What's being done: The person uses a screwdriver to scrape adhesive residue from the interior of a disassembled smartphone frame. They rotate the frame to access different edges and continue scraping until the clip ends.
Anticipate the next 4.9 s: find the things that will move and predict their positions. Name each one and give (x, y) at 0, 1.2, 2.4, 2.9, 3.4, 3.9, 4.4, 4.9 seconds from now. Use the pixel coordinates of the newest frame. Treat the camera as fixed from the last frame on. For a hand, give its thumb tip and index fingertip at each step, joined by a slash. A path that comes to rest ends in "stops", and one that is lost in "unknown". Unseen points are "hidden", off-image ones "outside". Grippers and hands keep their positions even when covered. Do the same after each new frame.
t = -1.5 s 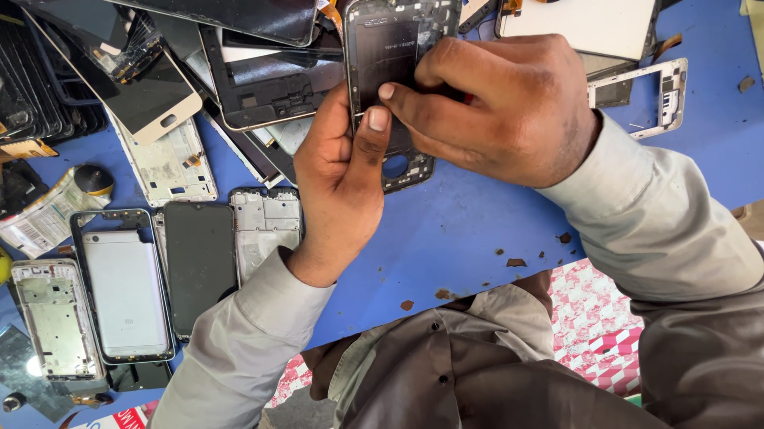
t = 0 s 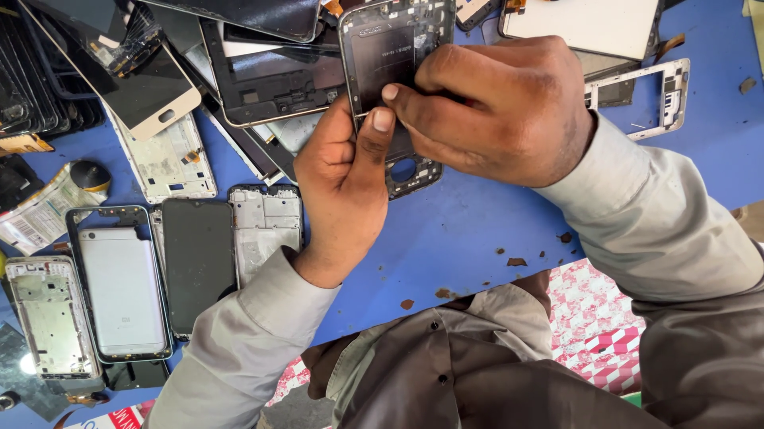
left hand: (383, 116)/(396, 108) (381, 112)/(396, 130) (386, 115)/(396, 100) (386, 116)/(401, 131) (392, 122)/(401, 107) (387, 117)/(401, 128) (390, 122)/(402, 118) (386, 115)/(398, 112)
right hand: (412, 113)/(394, 95) (403, 105)/(404, 101) (405, 107)/(402, 99) (408, 103)/(404, 97) (402, 109)/(409, 109) (399, 108)/(413, 109) (400, 115)/(414, 117) (400, 111)/(412, 108)

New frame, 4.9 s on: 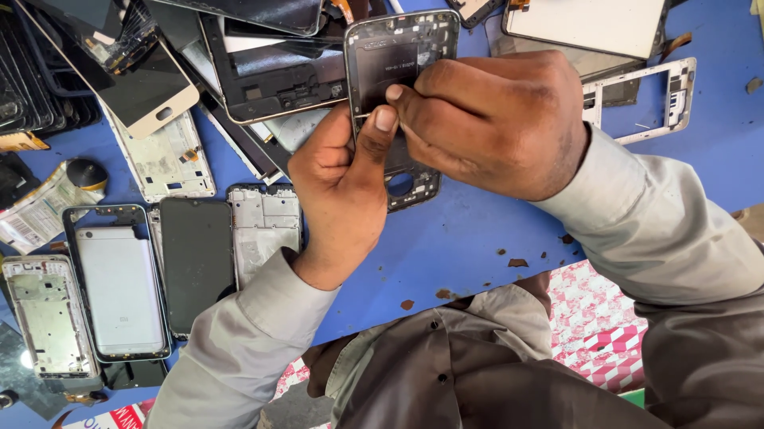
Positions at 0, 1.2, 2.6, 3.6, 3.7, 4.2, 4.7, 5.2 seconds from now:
dark smartphone frame: (400, 110) (397, 105) (399, 120) (398, 121) (398, 120) (398, 120) (398, 116) (403, 128)
small thin screwdriver: (365, 114) (366, 116) (362, 112) (362, 112) (361, 110) (365, 98) (404, 60) hidden
left hand: (386, 115)/(398, 111) (387, 115)/(401, 115) (381, 117)/(393, 156) (384, 112)/(395, 132) (383, 110)/(393, 133) (382, 106)/(393, 138) (396, 116)/(405, 121) (399, 121)/(407, 117)
right hand: (400, 112)/(412, 109) (396, 106)/(407, 106) (401, 113)/(403, 108) (401, 111)/(400, 108) (401, 113)/(403, 108) (397, 104)/(399, 98) (430, 63)/(411, 32) outside

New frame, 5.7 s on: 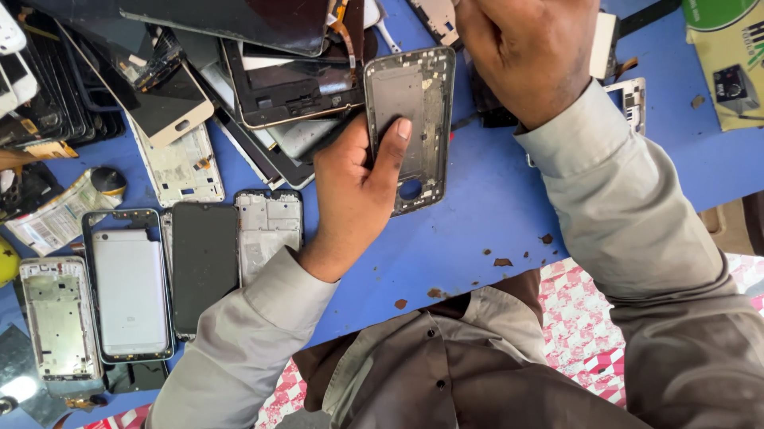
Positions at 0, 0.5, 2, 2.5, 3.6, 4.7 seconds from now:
dark smartphone frame: (408, 130) (414, 137) (419, 142) (423, 115) (412, 108) (411, 107)
small thin screwdriver: hidden hidden hidden (476, 40) (386, 79) (382, 93)
left hand: (406, 123)/(408, 119) (413, 126)/(411, 116) (411, 140)/(408, 113) (401, 133)/(409, 119) (388, 121)/(399, 104) (389, 121)/(396, 103)
right hand: (482, 0)/(490, 27) (451, 25)/(441, 11) (433, 37)/(432, 27) (432, 16)/(433, 12) (410, 73)/(411, 72) (412, 95)/(397, 86)

